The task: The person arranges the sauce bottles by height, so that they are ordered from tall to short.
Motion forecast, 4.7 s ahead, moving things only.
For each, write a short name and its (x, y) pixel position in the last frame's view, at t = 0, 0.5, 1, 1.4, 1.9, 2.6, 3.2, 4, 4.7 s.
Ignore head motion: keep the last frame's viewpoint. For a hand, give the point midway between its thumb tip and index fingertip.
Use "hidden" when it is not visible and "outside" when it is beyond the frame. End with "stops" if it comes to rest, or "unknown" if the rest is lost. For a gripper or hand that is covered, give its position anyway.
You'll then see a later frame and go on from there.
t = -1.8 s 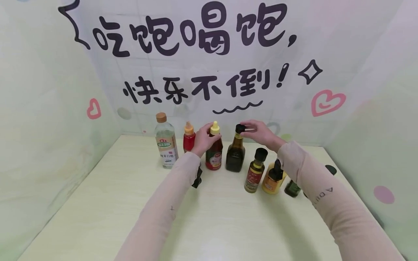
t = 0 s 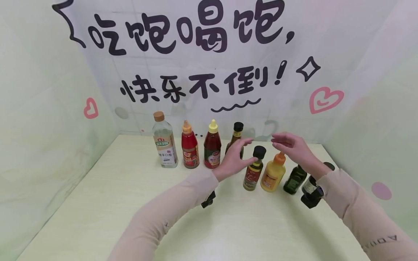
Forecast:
small oil bottle with red label and black cap: (253, 171) (253, 171) (253, 172) (253, 172) (253, 172) (254, 172) (255, 163) (252, 157) (252, 155)
left hand: (257, 149) (266, 153) (266, 153) (266, 154) (265, 154) (267, 155) (266, 144) (262, 140) (261, 137)
right hand: (274, 140) (277, 147) (277, 155) stops

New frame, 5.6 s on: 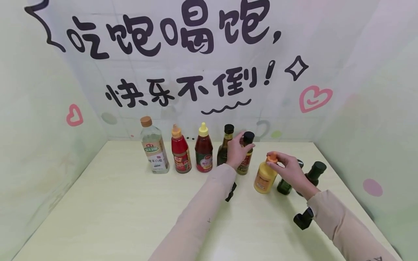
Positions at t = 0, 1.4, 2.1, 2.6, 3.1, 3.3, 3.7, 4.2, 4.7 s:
yellow squeeze bottle with orange cap: (266, 175) (265, 175) (267, 165) (266, 158) stops
right hand: (268, 159) (268, 160) (270, 150) (270, 142) (267, 142) stops

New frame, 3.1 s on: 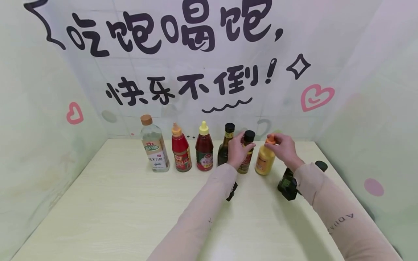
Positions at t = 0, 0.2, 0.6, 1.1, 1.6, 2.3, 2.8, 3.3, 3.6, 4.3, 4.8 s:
small square dark green bottle: (286, 181) (286, 181) (286, 181) (286, 181) (286, 181) (286, 181) (286, 181) (286, 181) (286, 181) (286, 181) (295, 179)
small round dark bottle with white label: (318, 168) (318, 168) (318, 168) (318, 168) (318, 168) (318, 168) (318, 168) (318, 168) (318, 168) (318, 168) (327, 183)
left hand: (252, 137) (253, 138) (253, 138) (253, 137) (252, 137) (250, 139) (252, 139) (274, 149) (289, 157) (301, 166) (307, 165)
right hand: (268, 141) (268, 141) (267, 142) (267, 142) (267, 142) (271, 137) (284, 135) (308, 137) (319, 143) (320, 163) (318, 164)

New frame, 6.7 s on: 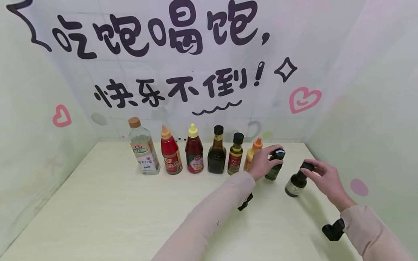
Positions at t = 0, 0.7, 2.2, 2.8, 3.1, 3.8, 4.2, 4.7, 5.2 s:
small round dark bottle with white label: (298, 181) (297, 181) (297, 180) (297, 180) (297, 181) (298, 173) (296, 170) (292, 167) (289, 166)
right hand: (305, 166) (305, 166) (305, 166) (306, 166) (309, 168) (308, 158) (304, 154) (299, 150) (296, 149)

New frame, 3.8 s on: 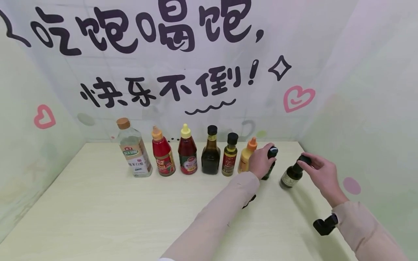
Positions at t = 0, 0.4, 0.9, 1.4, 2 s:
small round dark bottle with white label: (293, 173) (291, 170) (287, 167) (284, 166) (283, 165)
left hand: (278, 151) (277, 151) (275, 151) (273, 153) (261, 157)
right hand: (303, 158) (299, 154) (293, 150) stops

